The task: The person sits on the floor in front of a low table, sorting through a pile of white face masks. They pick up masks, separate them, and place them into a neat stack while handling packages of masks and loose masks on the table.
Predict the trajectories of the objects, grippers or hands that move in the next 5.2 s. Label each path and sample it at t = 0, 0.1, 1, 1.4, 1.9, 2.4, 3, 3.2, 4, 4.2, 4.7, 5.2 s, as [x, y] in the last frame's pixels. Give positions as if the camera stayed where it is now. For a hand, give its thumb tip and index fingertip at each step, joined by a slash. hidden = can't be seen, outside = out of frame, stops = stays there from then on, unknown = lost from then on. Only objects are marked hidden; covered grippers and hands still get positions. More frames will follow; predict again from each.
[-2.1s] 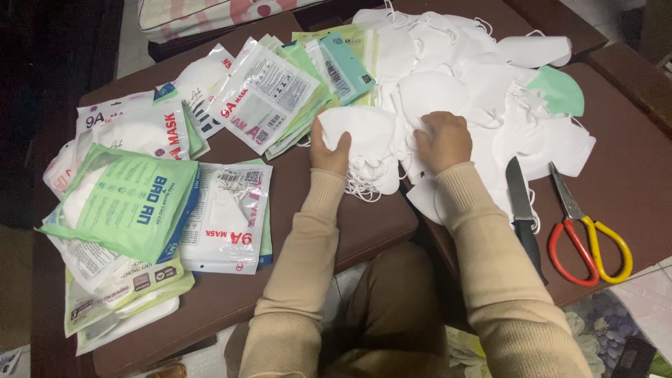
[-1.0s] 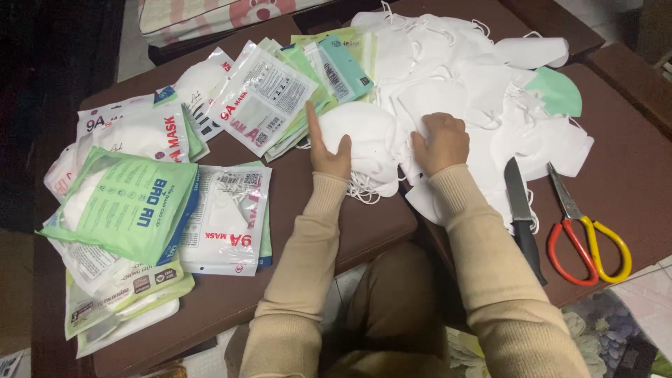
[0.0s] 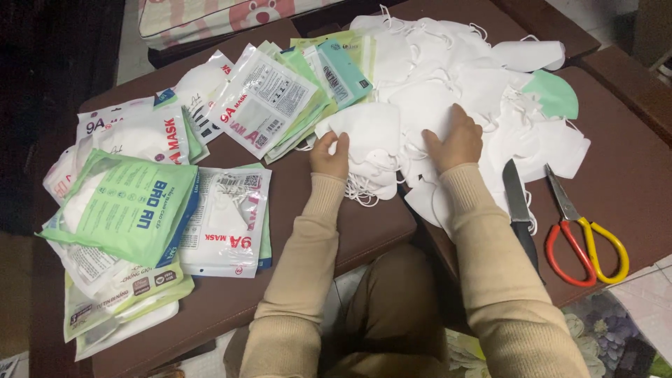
stack of white face masks: [361, 142] [362, 142] [360, 144] [360, 144] [359, 145] [357, 145] [358, 141] [360, 139] [372, 143] [374, 145] [378, 148] [327, 116]
white face mask: [425, 108] [426, 111] [360, 136] [359, 137] [358, 138] [356, 138] [357, 134] [359, 131] hidden hidden hidden hidden
white face mask: hidden hidden [482, 95] [482, 95] [481, 101] [479, 100] [479, 119] [475, 112] [378, 132] [376, 138] [380, 143] hidden
folded white face mask: hidden hidden hidden hidden hidden hidden hidden hidden [394, 78] [389, 83] [375, 93] [375, 93]
left hand: [346, 136]/[345, 136] [345, 138]/[346, 137] [342, 120]/[346, 120] [345, 130]/[341, 132] [343, 129]/[340, 132] [342, 129]/[339, 132] [337, 129]/[334, 122] [339, 128]/[335, 122] [352, 124]/[355, 121] [366, 134]/[363, 127] [366, 135]/[364, 130] [301, 121]/[313, 113]
right hand: [428, 134]/[455, 108] [425, 137]/[461, 104] [376, 145]/[387, 135] [456, 134]/[473, 110] [467, 137]/[494, 109] [462, 141]/[491, 111] [509, 110]/[518, 80] [509, 92]/[518, 73] [419, 109]/[428, 106] [412, 110]/[420, 107] [427, 101]/[415, 110] [363, 161]/[398, 116]

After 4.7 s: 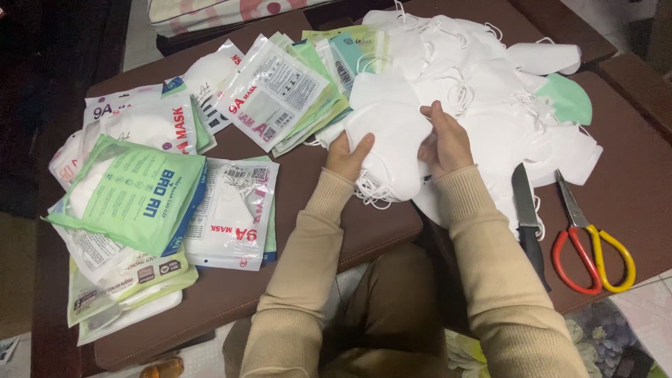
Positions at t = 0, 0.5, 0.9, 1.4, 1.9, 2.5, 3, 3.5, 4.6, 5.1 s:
stack of white face masks: [384, 147] [333, 112] [335, 120] [333, 118] [319, 113] [318, 113] [324, 125] [330, 134] [359, 140] [356, 141]
folded white face mask: [382, 91] [382, 91] [382, 91] [382, 91] [382, 91] [382, 91] [411, 103] [421, 109] stops
bunch of white face masks: hidden [385, 151] [377, 154] [458, 98] [477, 124] stops
white face mask: hidden hidden hidden hidden hidden hidden hidden hidden [421, 163] [407, 152]
left hand: [373, 133]/[372, 127] [307, 116]/[320, 108] [315, 127]/[329, 126] [311, 125]/[320, 120] [293, 118]/[295, 112] [294, 120]/[297, 113] [309, 124]/[274, 126] [312, 140]/[310, 130] [347, 139]/[348, 128] [343, 137]/[343, 127]
right hand: [437, 101]/[424, 110] [368, 159]/[406, 115] [360, 168]/[402, 113] [458, 107]/[519, 58] [371, 148]/[388, 121] [370, 154]/[390, 107] [429, 116]/[438, 109] [376, 161]/[395, 124] [435, 164]/[428, 159] [430, 159]/[425, 156]

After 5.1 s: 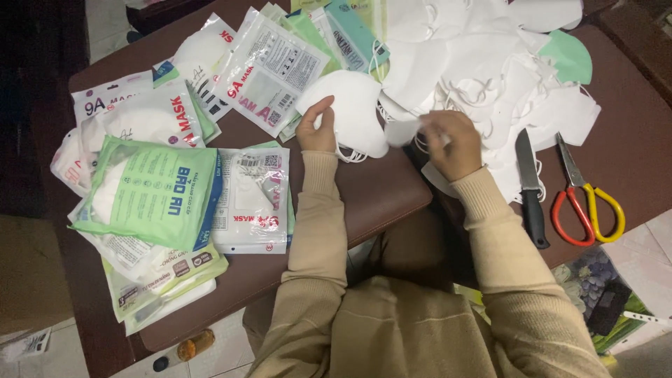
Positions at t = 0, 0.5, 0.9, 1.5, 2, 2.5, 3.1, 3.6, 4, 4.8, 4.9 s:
stack of white face masks: [344, 111] [358, 124] [361, 125] [360, 123] [355, 125] [370, 131] [374, 128] [373, 128] [367, 131] stops
white face mask: [401, 121] [402, 104] [389, 113] [367, 120] [351, 116] hidden hidden hidden hidden hidden hidden
white face mask: hidden hidden hidden [417, 72] [402, 132] [377, 128] [376, 125] [377, 125] hidden hidden hidden
white face mask: hidden hidden hidden hidden hidden [459, 61] [452, 64] [455, 61] [411, 107] [363, 123] [362, 122]
white face mask: hidden hidden hidden hidden hidden hidden hidden hidden [455, 60] [420, 99] [423, 101]
left hand: [330, 108]/[330, 97] [335, 102]/[349, 99] [353, 109]/[356, 100] [338, 104]/[342, 112] [343, 107]/[343, 115] [359, 118]/[354, 114] [362, 116]/[358, 115] [361, 114]/[357, 115] [352, 112]/[349, 111] [345, 112]/[345, 113] [345, 112]/[346, 113]
right hand: [425, 127]/[421, 123] [428, 103]/[430, 106] [413, 111]/[415, 109] [401, 107]/[410, 94] [423, 105]/[439, 86] [402, 108]/[415, 89] [499, 62]/[493, 51] [490, 46]/[492, 58] [440, 93]/[462, 73] [465, 90]/[461, 88] [466, 88]/[461, 90]

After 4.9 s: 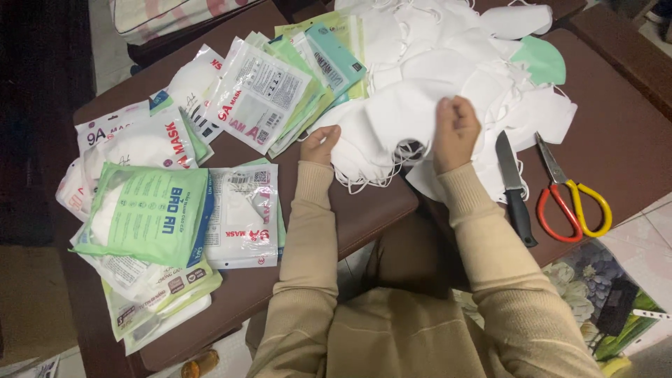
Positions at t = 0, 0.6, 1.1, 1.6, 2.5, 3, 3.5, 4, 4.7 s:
stack of white face masks: [355, 142] [354, 132] [341, 124] [344, 126] [350, 131] [354, 137] [356, 145] [365, 144] [360, 140]
white face mask: [405, 113] [355, 123] [341, 117] [344, 117] hidden hidden hidden hidden hidden
white face mask: hidden [436, 79] [437, 74] [418, 45] [351, 126] hidden hidden hidden hidden
white face mask: hidden hidden hidden hidden [424, 80] [369, 126] [358, 138] [367, 138] hidden
white face mask: hidden hidden hidden hidden hidden [431, 82] [431, 82] [431, 86] [368, 140]
left hand: [335, 128]/[336, 129] [325, 122]/[324, 120] [310, 118]/[311, 119] [313, 122]/[316, 114] [325, 123]/[323, 123] [331, 123]/[330, 126] [338, 131]/[333, 131] [348, 131]/[341, 131] [337, 123]/[336, 127]
right hand: [444, 99]/[440, 100] [411, 114]/[413, 107] [393, 127]/[408, 89] [428, 62]/[433, 68] [436, 93]/[448, 80] [396, 114]/[407, 97] [444, 88]/[457, 73] [460, 87]/[467, 85] [392, 110]/[395, 105]

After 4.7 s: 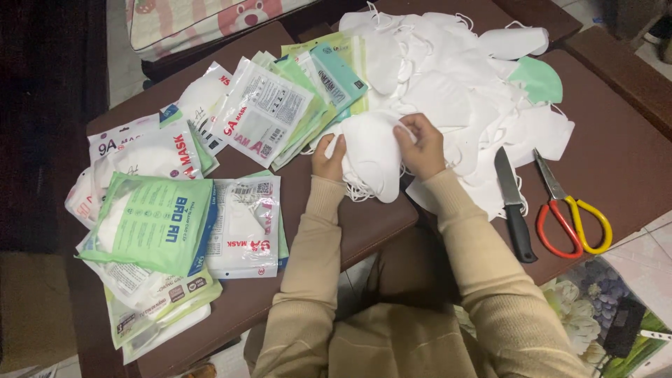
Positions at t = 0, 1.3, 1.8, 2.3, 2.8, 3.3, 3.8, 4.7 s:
stack of white face masks: [365, 152] [358, 145] [349, 149] [359, 148] [354, 146] [353, 146] [342, 139] [355, 150]
white face mask: [441, 100] [437, 101] [389, 122] [363, 134] [355, 131] [352, 136] [340, 129] hidden
white face mask: hidden hidden hidden hidden [430, 93] [427, 97] [415, 91] [363, 155]
left hand: [343, 136]/[342, 140] [341, 142]/[337, 133] [324, 127]/[332, 131] [329, 135]/[334, 144] [318, 120]/[334, 128] [335, 131]/[333, 131] [318, 128]/[316, 121] [346, 135]/[343, 130]
right hand: [396, 124]/[400, 119] [454, 109]/[462, 107] [415, 104]/[412, 106] [398, 114]/[390, 112] [393, 109]/[386, 104] [438, 115]/[461, 92] [453, 80]/[458, 75] [381, 120]/[383, 109]

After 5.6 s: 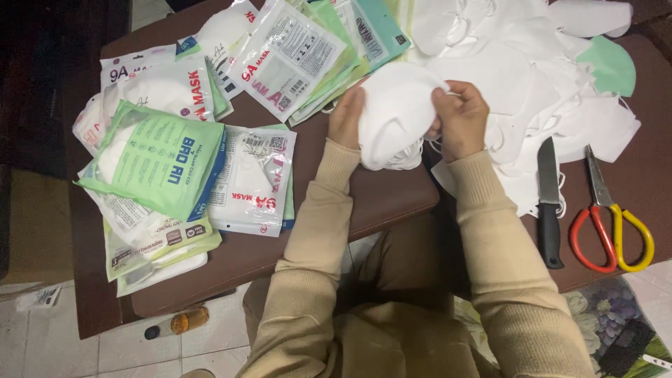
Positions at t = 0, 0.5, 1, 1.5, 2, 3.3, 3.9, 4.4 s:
stack of white face masks: [397, 118] [375, 115] [337, 97] [385, 107] [386, 109] [390, 112] [393, 115] [396, 120]
white face mask: [397, 113] [372, 110] [339, 95] [389, 105] [389, 107] hidden hidden hidden
white face mask: hidden hidden hidden [489, 61] [491, 66] [391, 109] hidden hidden
white face mask: hidden hidden hidden hidden hidden [512, 46] [397, 111] [400, 116]
left hand: [361, 94]/[368, 81] [344, 96]/[329, 93] [327, 105]/[306, 92] [370, 102]/[371, 89] [370, 106]/[373, 90] [372, 103]/[374, 91] [378, 101]/[373, 86] [383, 104]/[379, 94]
right hand: [438, 89]/[442, 86] [399, 120]/[426, 99] [396, 97]/[434, 36] [496, 83]/[551, 31] [522, 64]/[531, 46] [524, 62]/[555, 43] [481, 77]/[516, 46] [503, 93]/[526, 72]

